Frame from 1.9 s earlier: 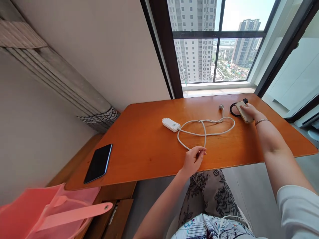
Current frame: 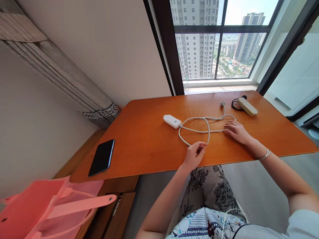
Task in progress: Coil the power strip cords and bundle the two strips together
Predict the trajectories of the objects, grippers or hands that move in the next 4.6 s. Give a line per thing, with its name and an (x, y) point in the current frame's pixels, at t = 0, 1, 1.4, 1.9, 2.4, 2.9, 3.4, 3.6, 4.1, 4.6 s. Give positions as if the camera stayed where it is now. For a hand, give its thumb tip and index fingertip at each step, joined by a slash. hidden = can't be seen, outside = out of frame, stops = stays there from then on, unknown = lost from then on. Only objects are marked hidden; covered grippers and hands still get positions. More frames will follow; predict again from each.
white power strip with blue sockets and white cord: (172, 121) (177, 124) (167, 128) (142, 133) (177, 149) (194, 166) (207, 154) (204, 154) (206, 167) (185, 201)
left hand: (204, 147)/(207, 146) (186, 136)/(189, 137) (178, 129)/(179, 128) (133, 104)/(134, 112) (175, 122)/(173, 127) (159, 126)/(164, 138) (206, 154)/(206, 156) (214, 148)/(213, 151) (225, 165)/(217, 169) (217, 192)/(212, 188)
right hand: (226, 129)/(223, 127) (215, 150)/(208, 142) (225, 146)/(227, 148) (283, 135)/(279, 138) (242, 148)/(241, 133) (223, 139)/(222, 135) (219, 150)/(213, 141) (220, 159)/(209, 150) (220, 171)/(216, 151) (225, 172)/(214, 162)

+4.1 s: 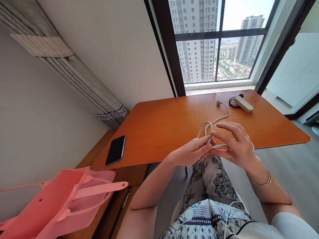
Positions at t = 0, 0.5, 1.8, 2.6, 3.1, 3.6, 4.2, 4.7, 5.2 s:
white power strip with blue sockets and white cord: (202, 151) (184, 177) (200, 175) (189, 146) (194, 160) (195, 162) (170, 193) (166, 200) (173, 180)
left hand: (215, 144)/(211, 151) (207, 164)/(206, 167) (185, 133)/(185, 145) (168, 133)/(175, 137) (197, 140)/(199, 144) (209, 156)/(212, 153) (189, 189)/(179, 196) (140, 158)/(147, 170) (135, 136)/(144, 150)
right hand: (211, 150)/(208, 135) (216, 152)/(208, 146) (214, 140)/(207, 141) (219, 147)/(213, 141) (205, 162)/(200, 158) (208, 155)/(205, 148) (229, 185)/(228, 186) (275, 123)/(275, 121) (278, 112)/(280, 111)

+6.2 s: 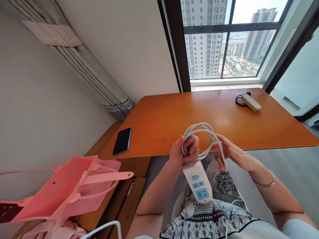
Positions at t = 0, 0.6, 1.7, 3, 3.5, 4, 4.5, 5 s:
white power strip with blue sockets and white cord: (198, 182) (198, 180) (205, 180) (194, 153) (202, 185) (196, 188) (194, 178) (191, 155)
left hand: (183, 136)/(184, 147) (185, 138)/(186, 148) (187, 139)/(188, 148) (187, 142)/(191, 145) (206, 148)/(213, 174) (209, 170)/(207, 169) (177, 141)/(179, 145) (169, 132)/(170, 136)
right hand: (223, 150)/(208, 136) (219, 135)/(214, 129) (214, 141)/(210, 134) (222, 157)/(215, 154) (206, 155)/(206, 144) (214, 159)/(206, 142) (216, 146)/(211, 141) (226, 157)/(222, 149)

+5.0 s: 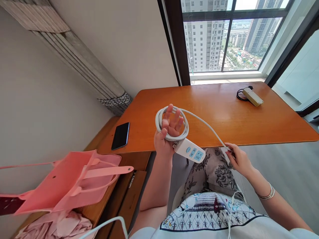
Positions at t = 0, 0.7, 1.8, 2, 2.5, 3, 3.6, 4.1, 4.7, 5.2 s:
white power strip with blue sockets and white cord: (190, 151) (197, 157) (199, 177) (200, 174) (205, 176) (200, 177) (198, 171) (194, 164) (198, 170) (199, 176)
left hand: (167, 127)/(168, 131) (205, 141)/(202, 142) (187, 143)/(190, 150) (182, 138)/(185, 145) (190, 139)/(192, 146) (195, 141)/(195, 148) (204, 146)/(203, 152) (196, 137)/(193, 144) (189, 135)/(188, 143) (188, 142)/(188, 149)
right hand: (226, 152)/(222, 144) (213, 167)/(207, 163) (216, 133)/(212, 142) (217, 140)/(212, 149) (204, 142)/(203, 144) (215, 136)/(210, 137) (208, 144)/(207, 138) (219, 147)/(218, 150) (218, 144)/(219, 153) (214, 147)/(206, 144)

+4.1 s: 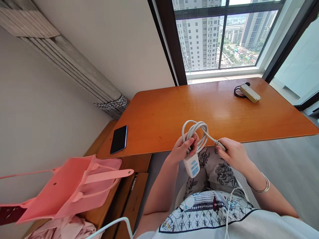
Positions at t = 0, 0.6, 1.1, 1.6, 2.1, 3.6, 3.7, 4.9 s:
white power strip with blue sockets and white cord: (192, 165) (198, 170) (199, 176) (203, 177) (203, 156) (213, 151) (218, 146) (248, 127)
left hand: (193, 137)/(191, 144) (185, 136)/(186, 144) (185, 143)/(186, 150) (185, 136)/(187, 145) (195, 131)/(197, 125) (182, 123)/(184, 124) (185, 123)/(186, 124) (223, 135)/(229, 134)
right hand: (217, 146)/(217, 149) (216, 143)/(218, 152) (212, 146)/(204, 143) (215, 141)/(208, 138) (216, 137)/(211, 133) (208, 161)/(211, 137) (217, 152)/(215, 135) (248, 126)/(262, 117)

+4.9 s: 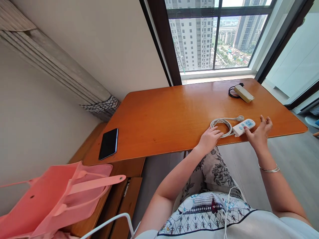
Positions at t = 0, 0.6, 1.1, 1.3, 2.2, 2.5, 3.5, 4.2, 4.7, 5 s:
white power strip with blue sockets and white cord: (244, 127) (254, 124) (275, 117) stops
left hand: (220, 136)/(225, 135) (203, 132)/(207, 128) (204, 134)/(208, 134) (204, 134)/(207, 133) (202, 134)/(205, 134) stops
right hand: (243, 126)/(256, 117) (231, 131)/(227, 126) (254, 124)/(252, 119) (238, 125)/(236, 118) (202, 118)/(198, 118) (200, 120)/(198, 120) stops

